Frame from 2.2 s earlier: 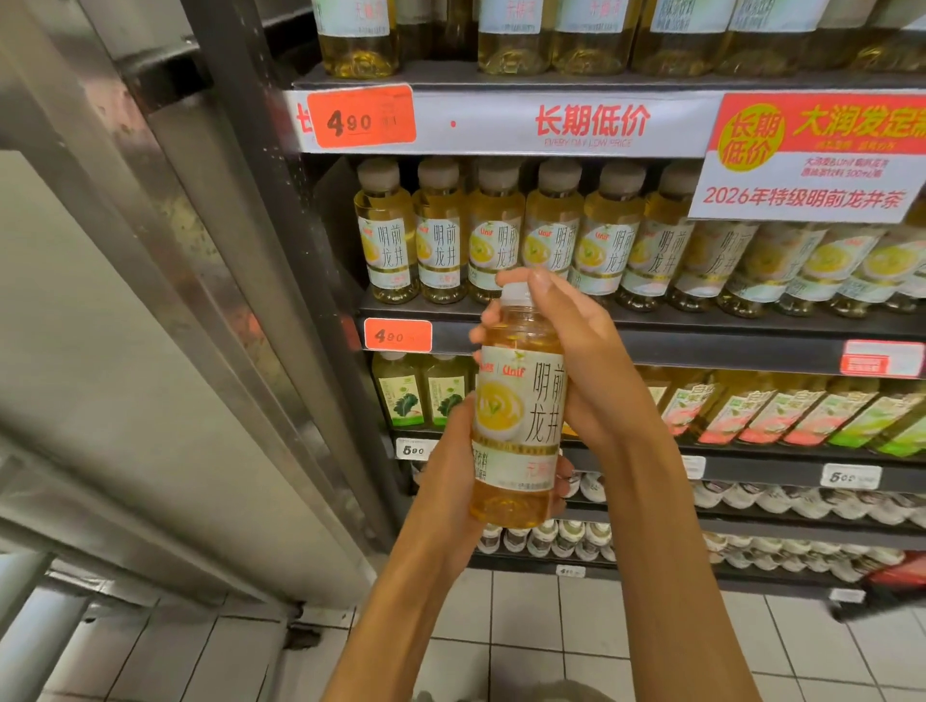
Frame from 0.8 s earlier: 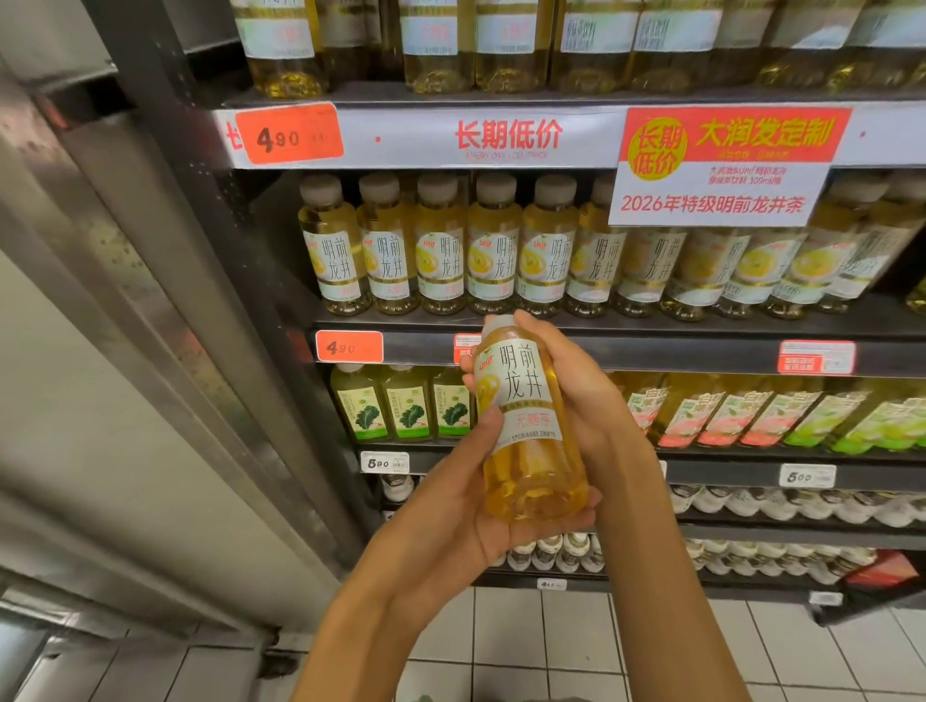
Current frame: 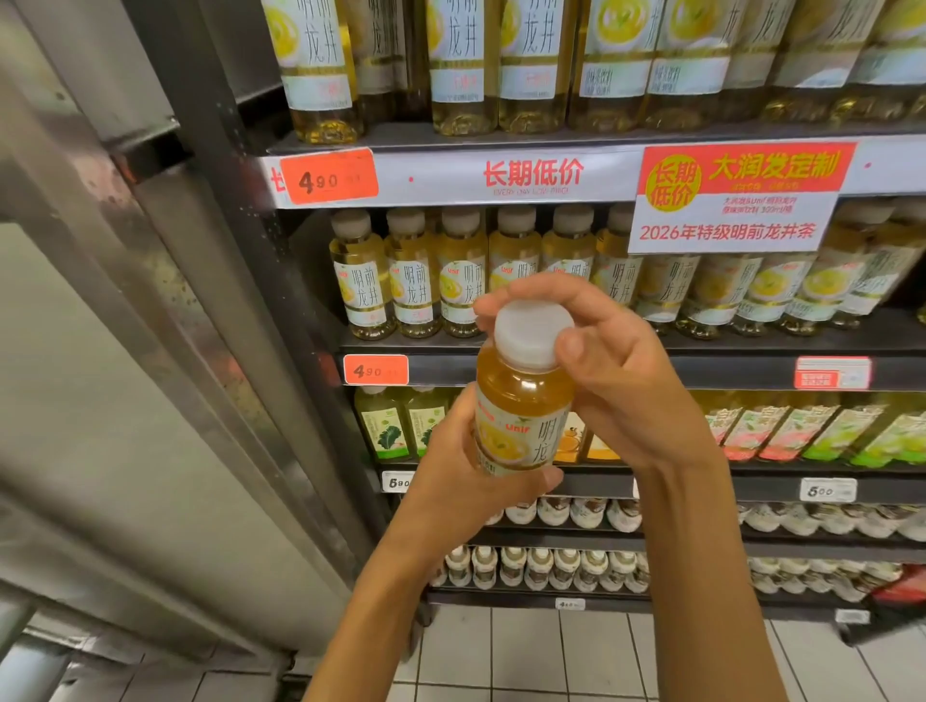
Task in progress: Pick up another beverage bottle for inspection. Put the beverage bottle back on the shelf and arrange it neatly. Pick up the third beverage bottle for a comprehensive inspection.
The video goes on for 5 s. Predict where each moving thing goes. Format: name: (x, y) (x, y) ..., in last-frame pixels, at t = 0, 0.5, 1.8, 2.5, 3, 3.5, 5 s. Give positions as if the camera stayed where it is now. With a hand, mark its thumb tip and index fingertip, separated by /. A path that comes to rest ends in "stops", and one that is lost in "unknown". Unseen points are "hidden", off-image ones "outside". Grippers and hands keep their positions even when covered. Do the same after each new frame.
white-capped yellow tea bottle: (522, 402) (513, 390) (394, 46) (402, 52) (392, 51) stops
white-capped yellow tea bottle: (460, 46) (460, 46) (460, 46) (460, 46) (460, 46) outside (524, 408)
left hand: (560, 476)/(533, 393) (544, 463)/(510, 372) (418, 103)/(345, 41) (426, 102)/(353, 44) (419, 109)/(348, 49) (449, 128)/(417, 65) (486, 399)/(539, 399)
right hand: (546, 310)/(496, 278) (522, 309)/(484, 294) outside outside outside outside (529, 294)/(492, 304)

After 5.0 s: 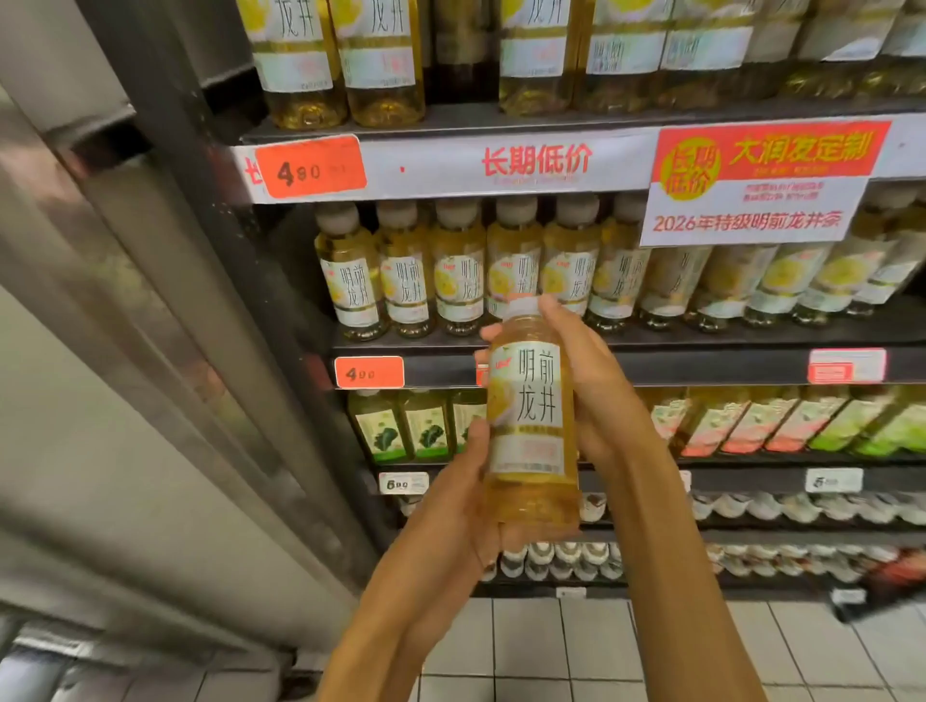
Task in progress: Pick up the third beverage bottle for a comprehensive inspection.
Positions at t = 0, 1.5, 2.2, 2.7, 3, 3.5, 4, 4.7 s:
white-capped yellow tea bottle: (530, 415) (514, 425) (527, 427) (537, 408) (556, 403) (547, 401) (548, 395) (550, 434)
left hand: (492, 415)/(548, 410) (479, 403)/(539, 400) (479, 421)/(533, 419) (492, 407)/(526, 411) (497, 387)/(560, 405) (547, 426)/(551, 398) (521, 417)/(540, 399) (547, 410)/(596, 434)
right hand: (535, 295)/(493, 305) (552, 298)/(500, 284) (561, 296)/(534, 287) (558, 297)/(537, 285) (588, 289)/(570, 262) (566, 288)/(540, 266) (582, 285)/(544, 277) (539, 334)/(506, 360)

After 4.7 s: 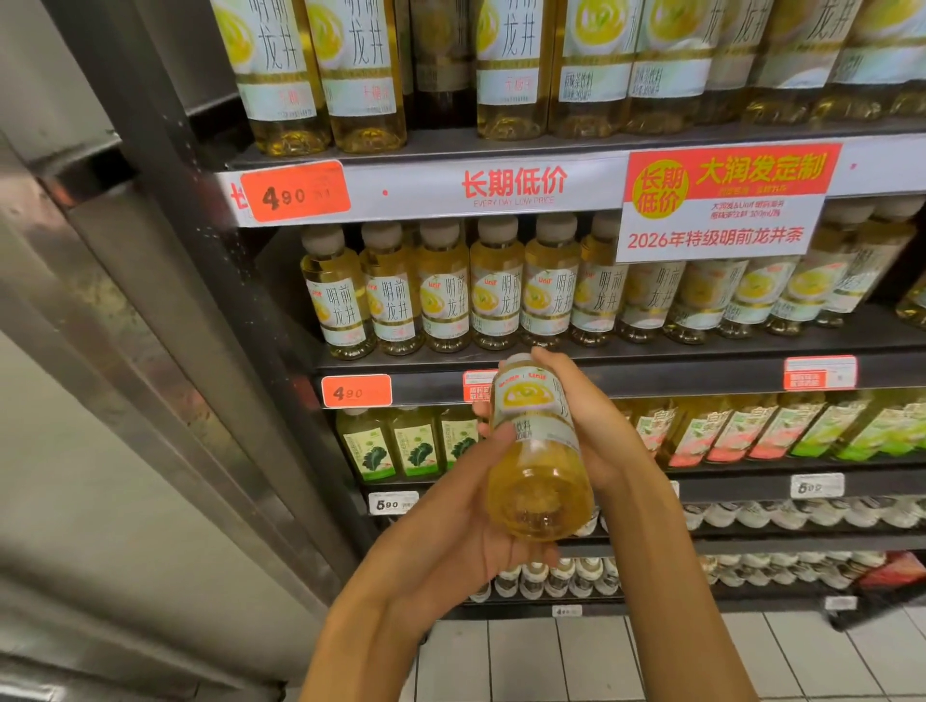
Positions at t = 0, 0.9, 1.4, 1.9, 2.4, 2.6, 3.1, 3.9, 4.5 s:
white-capped yellow tea bottle: (535, 446) (532, 406) (509, 395) (534, 406) (528, 413) (525, 404) (540, 429) (542, 421) (553, 426)
left hand: (530, 423)/(580, 445) (549, 465)/(537, 403) (535, 436)/(509, 343) (540, 469)/(520, 411) (486, 412)/(550, 419) (513, 417)/(540, 405) (493, 402)/(538, 420) (516, 408)/(561, 433) (542, 404)/(631, 468)
right hand: (522, 348)/(491, 375) (547, 325)/(526, 283) (509, 428)/(500, 304) (575, 295)/(528, 277) (588, 292)/(521, 292) (574, 294)/(536, 281) (554, 309)/(532, 295) (573, 290)/(532, 290) (552, 320)/(510, 333)

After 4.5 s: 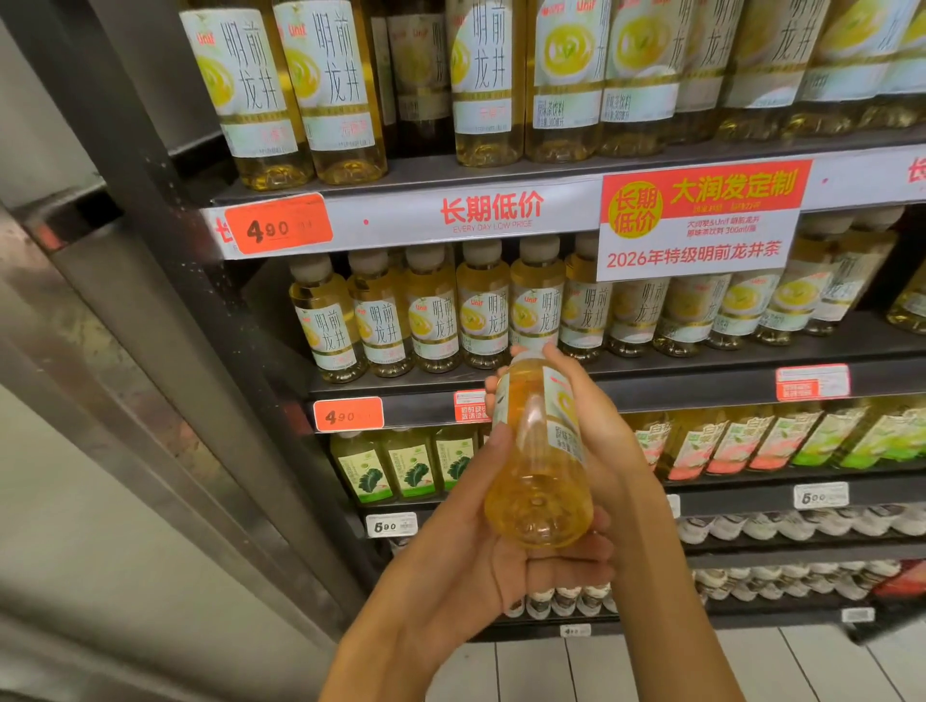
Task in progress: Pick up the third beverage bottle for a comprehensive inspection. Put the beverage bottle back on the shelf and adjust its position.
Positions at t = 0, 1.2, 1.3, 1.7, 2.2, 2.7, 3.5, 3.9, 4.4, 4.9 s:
white-capped yellow tea bottle: (537, 449) (501, 415) (519, 405) (515, 427) (505, 433) (487, 436) (456, 292) (445, 112) (407, 33) (411, 30)
left hand: (519, 429)/(612, 491) (527, 490)/(501, 404) (531, 491)/(509, 406) (499, 440)/(531, 425) (470, 421)/(526, 420) (454, 413)/(533, 439) (427, 291)/(479, 288) (522, 255)/(445, 158) (473, 166)/(393, 83) (441, 162)/(394, 92)
right hand: (536, 341)/(496, 355) (519, 414)/(483, 337) (548, 368)/(514, 305) (541, 314)/(508, 301) (533, 313)/(499, 313) (523, 302)/(474, 300) (469, 182)/(455, 158) outside outside outside

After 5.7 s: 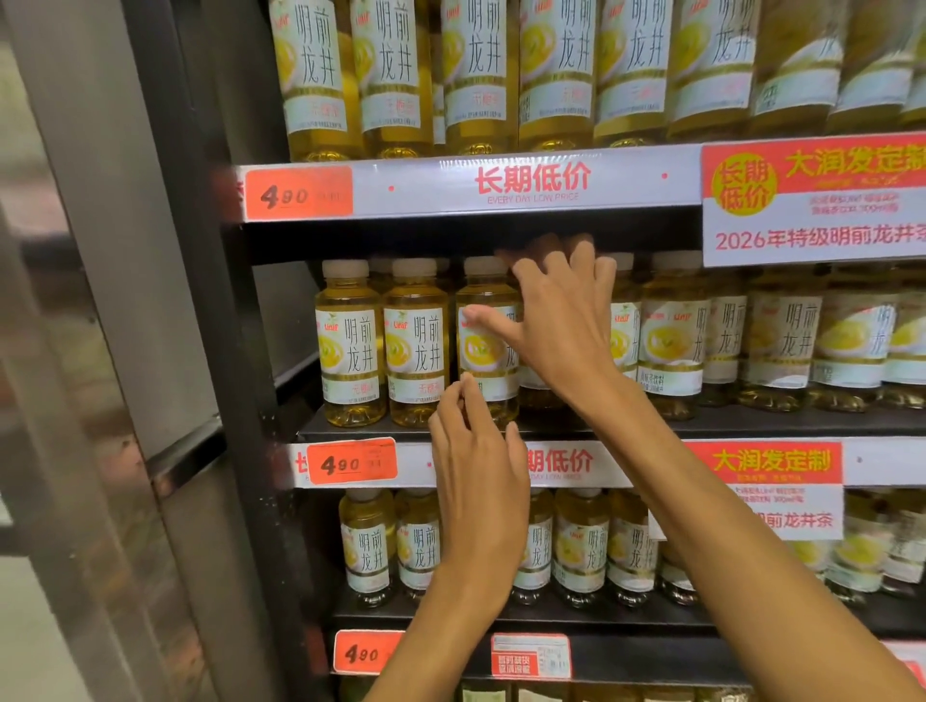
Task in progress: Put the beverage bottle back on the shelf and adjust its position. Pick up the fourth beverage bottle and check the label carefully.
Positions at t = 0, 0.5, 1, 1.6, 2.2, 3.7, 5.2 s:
white-capped yellow tea bottle: (540, 369) (540, 369) (559, 352) (590, 470) (580, 573) (562, 637) (555, 605)
left hand: (507, 416)/(467, 361) (534, 419)/(524, 371) (572, 428)/(520, 355) (609, 541)/(607, 477) (553, 551)/(650, 587) (507, 595)/(566, 598) outside/(556, 586)
right hand: (468, 296)/(514, 271) (523, 284)/(552, 298) (539, 314)/(559, 280) (598, 300)/(558, 299) (578, 403)/(523, 409) (567, 454)/(522, 458) (584, 490)/(523, 451)

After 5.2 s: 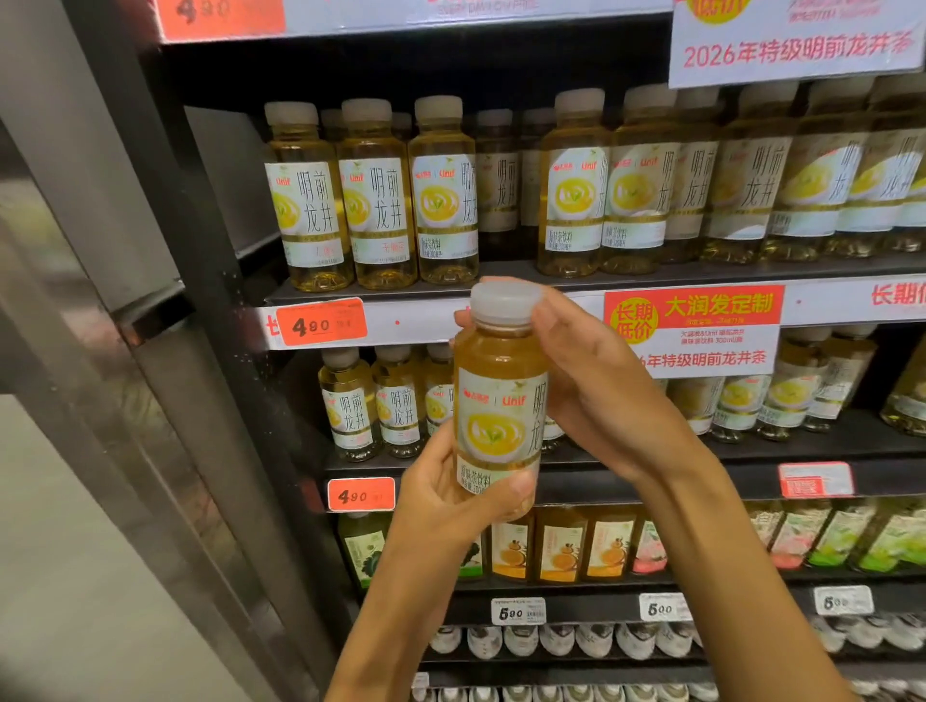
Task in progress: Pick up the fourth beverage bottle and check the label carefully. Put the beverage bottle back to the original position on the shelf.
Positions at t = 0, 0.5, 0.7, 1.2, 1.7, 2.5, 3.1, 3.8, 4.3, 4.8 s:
white-capped yellow tea bottle: (501, 401) (523, 415) (538, 422) (527, 434) (517, 422) (512, 388) (515, 197) (513, 196) (513, 194) (513, 189)
left hand: (539, 480)/(511, 407) (540, 486)/(511, 400) (545, 483)/(551, 435) (492, 424)/(563, 430) (473, 400)/(566, 432) (491, 384)/(557, 389) (535, 270)/(475, 210) (529, 259)/(469, 207) (532, 253)/(487, 204) (534, 262)/(504, 209)
right hand: (531, 308)/(480, 287) (582, 355)/(524, 289) (554, 299)/(502, 274) (544, 287)/(493, 290) (541, 277)/(492, 279) (527, 265)/(484, 258) (522, 86)/(534, 58) (515, 113)/(531, 81) (517, 111)/(548, 100) (556, 116)/(580, 121)

